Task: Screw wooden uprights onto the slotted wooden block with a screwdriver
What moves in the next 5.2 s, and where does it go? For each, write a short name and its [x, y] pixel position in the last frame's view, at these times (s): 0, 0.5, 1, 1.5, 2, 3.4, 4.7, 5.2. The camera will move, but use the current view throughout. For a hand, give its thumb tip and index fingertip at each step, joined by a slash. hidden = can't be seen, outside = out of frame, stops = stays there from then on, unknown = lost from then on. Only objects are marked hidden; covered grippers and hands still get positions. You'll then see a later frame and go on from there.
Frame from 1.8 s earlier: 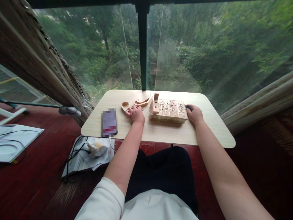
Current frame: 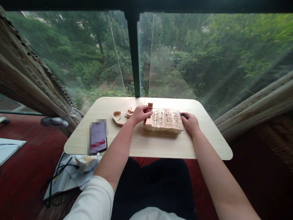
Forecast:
black-handled screwdriver: [184, 115] [171, 98] [153, 97] [151, 98] [150, 99] [150, 99] [149, 98] [152, 98]
left hand: [153, 111]/[153, 110] [152, 112]/[151, 112] [152, 111]/[150, 113] [152, 111]/[148, 114] [152, 111]/[148, 114] [152, 110]/[149, 113] [152, 110]/[150, 113] [153, 111]/[153, 112]
right hand: [182, 116]/[181, 113] [167, 99]/[167, 84] [151, 95]/[147, 88] [150, 95]/[145, 87] [151, 94]/[145, 88] [151, 94]/[146, 91] [149, 91]/[142, 87] [148, 92]/[146, 86]

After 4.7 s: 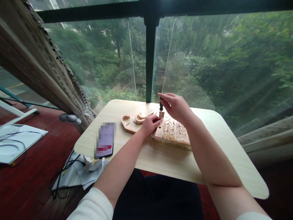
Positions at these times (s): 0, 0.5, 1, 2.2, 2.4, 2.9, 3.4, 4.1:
black-handled screwdriver: [161, 107] [164, 107] [166, 108] [169, 107] stops
right hand: [161, 99]/[155, 94] [161, 100]/[159, 93] [164, 99]/[162, 97] [169, 98]/[168, 97] [173, 101]/[171, 100] [173, 99]/[169, 98] [170, 96]/[169, 97] [168, 99]/[166, 97]

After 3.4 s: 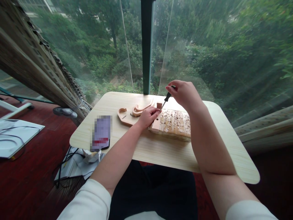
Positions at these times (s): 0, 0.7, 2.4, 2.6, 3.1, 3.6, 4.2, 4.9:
right hand: [167, 86]/[167, 88] [166, 89]/[163, 87] [172, 94]/[176, 102] [172, 93]/[171, 94] [167, 89]/[167, 93] [168, 87]/[167, 93] [167, 88]/[166, 93] [170, 91]/[172, 98]

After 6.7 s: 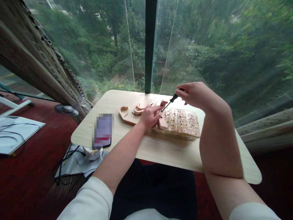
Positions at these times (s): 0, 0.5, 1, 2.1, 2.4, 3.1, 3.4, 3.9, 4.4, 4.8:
right hand: [178, 92]/[176, 95] [175, 90]/[173, 93] [175, 88]/[173, 91] [177, 91]/[175, 95] [177, 89]/[179, 96] [179, 92]/[177, 91] [179, 93]/[187, 103] [178, 91]/[185, 103] [177, 92]/[184, 103] [176, 93]/[176, 99]

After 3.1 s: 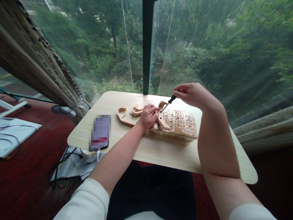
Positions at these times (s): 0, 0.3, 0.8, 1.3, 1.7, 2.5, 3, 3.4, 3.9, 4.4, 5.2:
black-handled screwdriver: [172, 100] [173, 102] [172, 102] [173, 102] [171, 100] [171, 99] [185, 102] [181, 116] [176, 122] [176, 120] [169, 99]
left hand: [157, 113]/[160, 110] [157, 112]/[160, 110] [157, 112]/[160, 109] [157, 112]/[161, 110] [157, 113]/[161, 110] [155, 110]/[161, 107] [160, 108]/[162, 105] [159, 108]/[162, 105] [156, 109]/[159, 105] [158, 110]/[163, 107] [159, 110]/[160, 103]
right hand: [176, 93]/[174, 92] [176, 94]/[184, 103] [175, 93]/[182, 104] [174, 93]/[181, 104] [173, 95]/[174, 100] [172, 90]/[174, 98] [179, 84]/[185, 96] [169, 107]/[169, 108] [159, 112]/[160, 110] [161, 112]/[161, 110] [167, 95]/[170, 92]

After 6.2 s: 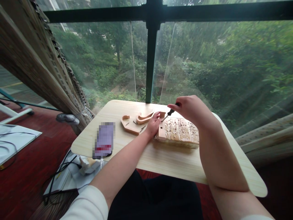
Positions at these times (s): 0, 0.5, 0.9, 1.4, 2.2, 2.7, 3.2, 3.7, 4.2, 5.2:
right hand: [168, 104]/[175, 108] [168, 102]/[165, 99] [164, 101]/[163, 101] [170, 100]/[170, 102] [170, 105]/[166, 100] [171, 102]/[168, 103] [171, 104]/[169, 104] [169, 104]/[166, 102] [168, 102]/[166, 98] [167, 105]/[166, 104]

